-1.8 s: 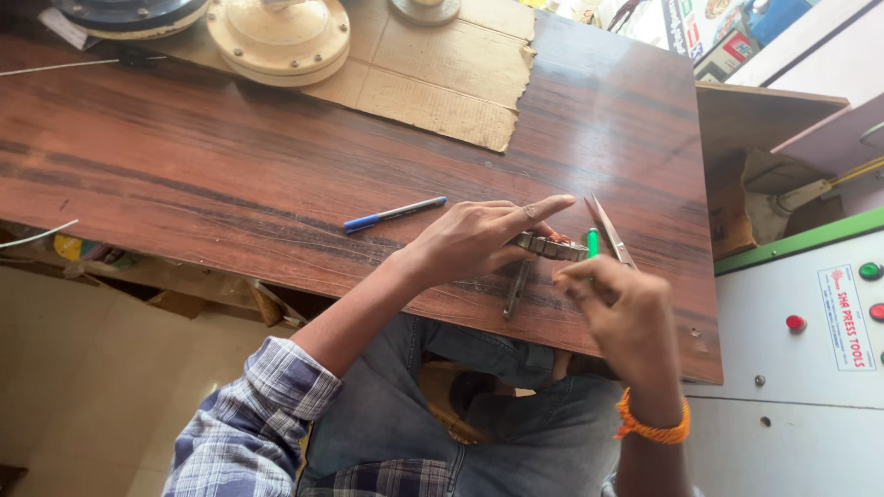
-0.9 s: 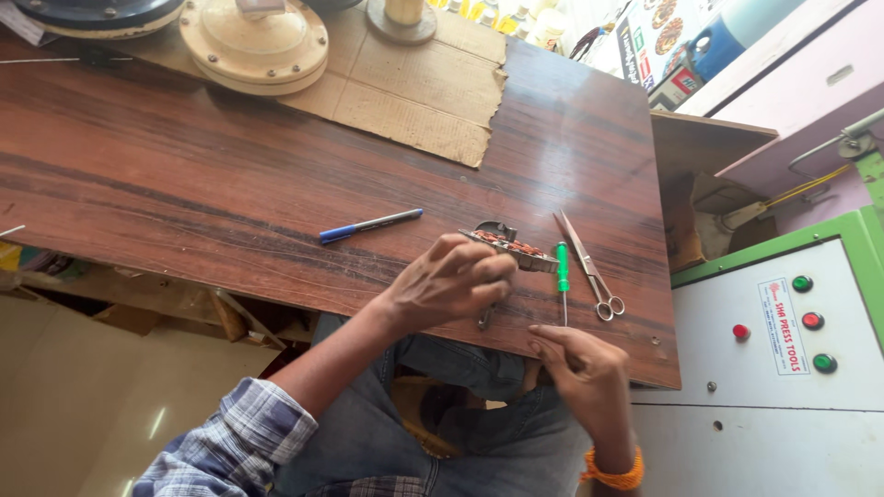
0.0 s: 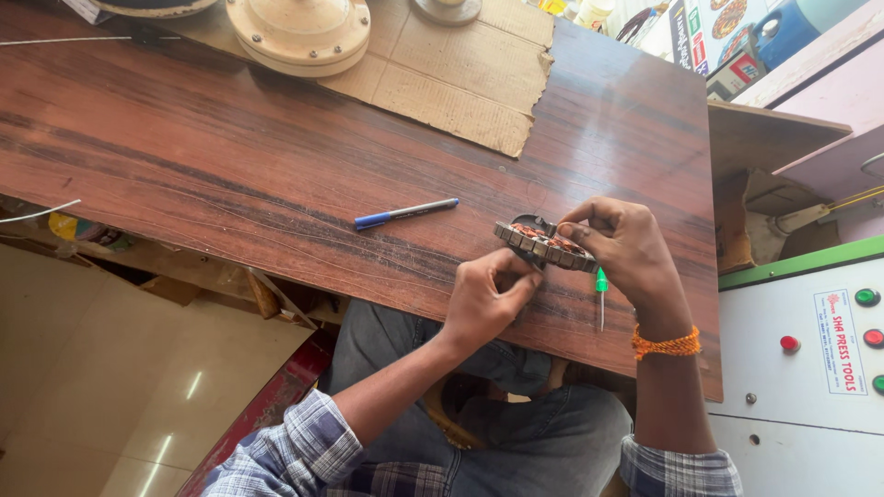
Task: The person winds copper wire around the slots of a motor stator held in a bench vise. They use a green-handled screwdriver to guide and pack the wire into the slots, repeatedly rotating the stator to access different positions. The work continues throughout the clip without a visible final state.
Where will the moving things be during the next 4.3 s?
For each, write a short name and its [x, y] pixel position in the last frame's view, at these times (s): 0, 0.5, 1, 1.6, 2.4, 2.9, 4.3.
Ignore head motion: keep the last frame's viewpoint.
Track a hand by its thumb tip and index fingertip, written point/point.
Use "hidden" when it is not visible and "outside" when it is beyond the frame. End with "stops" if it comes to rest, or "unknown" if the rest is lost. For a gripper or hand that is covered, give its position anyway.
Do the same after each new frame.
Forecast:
thin copper wire: [558, 226] [608, 237] [561, 285] [554, 312] [548, 228] [560, 222] [528, 295]
left hand: [536, 275]/[533, 276] [557, 278]/[598, 233] [543, 269]/[571, 240] [520, 286]/[536, 281] [534, 270]/[536, 274] [540, 269]/[537, 272] [548, 265]/[570, 226]
right hand: [565, 229]/[564, 226] [619, 235]/[622, 235] [565, 295]/[567, 289] [559, 321]/[561, 311] [556, 232]/[557, 232] [565, 219]/[566, 219] [538, 301]/[536, 302]

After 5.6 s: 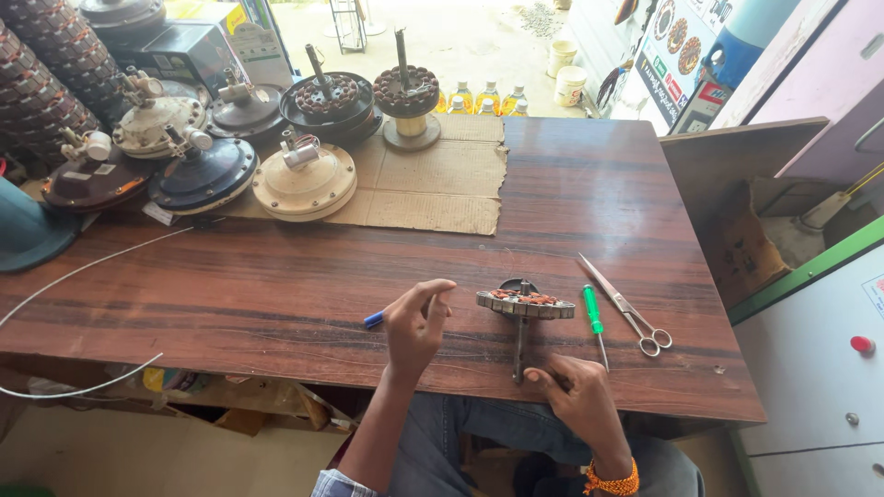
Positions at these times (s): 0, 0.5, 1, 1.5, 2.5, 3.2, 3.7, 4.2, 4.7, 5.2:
left hand: [445, 289]/[450, 281] [522, 466]/[523, 474] [502, 444]/[508, 464] [523, 474]/[528, 496] [485, 446]/[494, 456] [400, 394]/[399, 375] [416, 396]/[404, 369] [433, 400]/[411, 378] [478, 380]/[481, 371] [498, 379]/[504, 362]
right hand: [528, 370]/[557, 382] [542, 355]/[559, 370] [556, 357]/[566, 375] [592, 335]/[582, 334] [600, 369]/[587, 353] [588, 392]/[582, 385] [553, 426]/[555, 417] [585, 401]/[572, 395] [545, 348]/[549, 338] [519, 345]/[529, 338]

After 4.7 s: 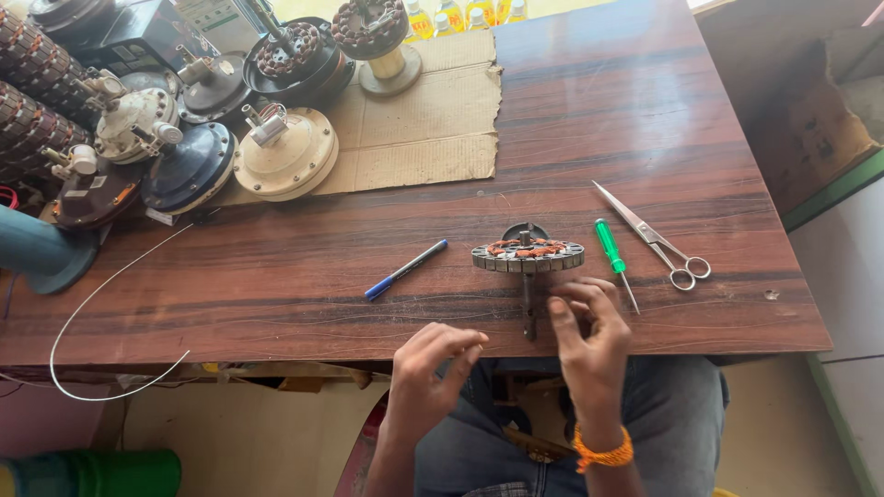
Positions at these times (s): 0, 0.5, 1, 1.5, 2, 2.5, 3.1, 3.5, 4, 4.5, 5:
thin copper wire: hidden hidden hidden [568, 306] [565, 334] [524, 232] [571, 207] [618, 227] [534, 324] [552, 329] [514, 242]
left hand: [479, 348]/[481, 338] [504, 341]/[507, 323] [515, 294]/[524, 273] [522, 314]/[526, 306] [532, 300]/[522, 295] [525, 292]/[525, 286] [521, 281]/[510, 279] [527, 281]/[542, 221] [524, 284]/[541, 239] [518, 300]/[531, 294] [522, 286]/[525, 293]
right hand: [554, 301]/[558, 289] [526, 300]/[537, 291] [544, 302]/[550, 297] [585, 312]/[580, 313] [575, 339]/[577, 330] [523, 227]/[526, 223] [590, 200]/[593, 196] [628, 222]/[625, 223] [546, 326]/[544, 320] [565, 343]/[560, 327] [518, 237]/[518, 232]

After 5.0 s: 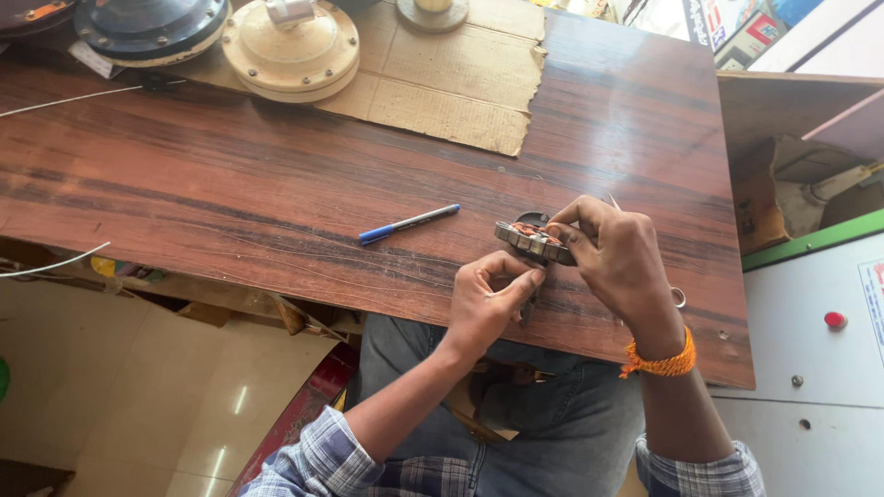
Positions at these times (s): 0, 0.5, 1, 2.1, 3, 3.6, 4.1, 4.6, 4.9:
motor stator with copper coils: [537, 243] [550, 244] [563, 250] [562, 250] [559, 250] [539, 242] [555, 247] stops
thin copper wire: [547, 228] [586, 233] [597, 261] [547, 296] [549, 336] [553, 223] [603, 230] [557, 299] [539, 306]
left hand: [539, 273]/[536, 280] [547, 262]/[531, 261] [537, 271]/[589, 206] [544, 264]/[596, 225] [525, 277]/[550, 276] [532, 271]/[530, 278] [544, 276]/[553, 249] [542, 270]/[584, 214] [529, 272]/[580, 275]
right hand: [556, 225]/[556, 219] [594, 230]/[596, 231] [608, 262]/[602, 264] [553, 307]/[546, 297] [559, 352]/[555, 336] [560, 218]/[565, 214] [611, 225]/[613, 221] [567, 308]/[567, 299] [543, 316]/[542, 309]

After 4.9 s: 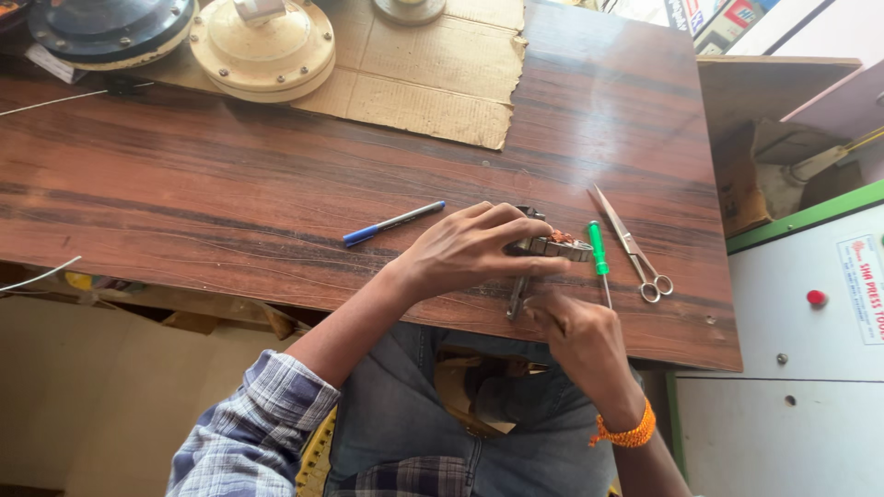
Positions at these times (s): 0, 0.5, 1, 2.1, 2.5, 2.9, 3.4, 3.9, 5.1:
motor stator with copper coils: [547, 244] [523, 237] [535, 238] [544, 244] [535, 238] [529, 237] [532, 241] [549, 245] [532, 237]
thin copper wire: [529, 301] [548, 245] [560, 217] [528, 303] [554, 307] [544, 214] [604, 225] [583, 292] [543, 212]
left hand: [517, 267]/[568, 269] [527, 276]/[520, 274] [530, 254]/[527, 258] [522, 269]/[573, 260] [527, 295]/[525, 287] [528, 269]/[524, 277] [538, 273]/[546, 259] [533, 266]/[568, 205] [528, 264]/[522, 271]
right hand: [533, 310]/[532, 303] [558, 253]/[564, 249] [571, 212]/[572, 211] [531, 313]/[529, 306] [573, 319]/[577, 313] [550, 209]/[551, 204] [615, 220]/[616, 220] [600, 304]/[599, 297] [552, 207]/[554, 204]

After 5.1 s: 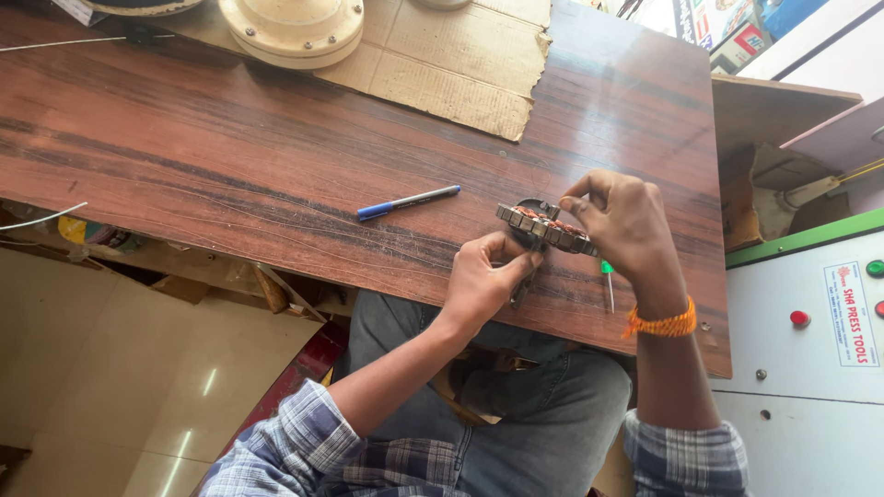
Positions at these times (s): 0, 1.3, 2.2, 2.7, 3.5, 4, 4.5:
thin copper wire: [559, 204] [524, 306] [559, 220] [594, 219] [542, 320] [563, 317] [563, 200]
left hand: [540, 254]/[532, 261] [545, 249]/[585, 187] [531, 274]/[523, 273] [543, 254]/[525, 253] [543, 250]/[594, 193] [523, 277]/[528, 270] [534, 260]/[525, 264]
right hand: [569, 200]/[570, 198] [531, 310]/[528, 303] [567, 212]/[568, 208] [604, 216]/[606, 212] [546, 326]/[546, 319] [577, 328]/[576, 320] [571, 198]/[573, 198]

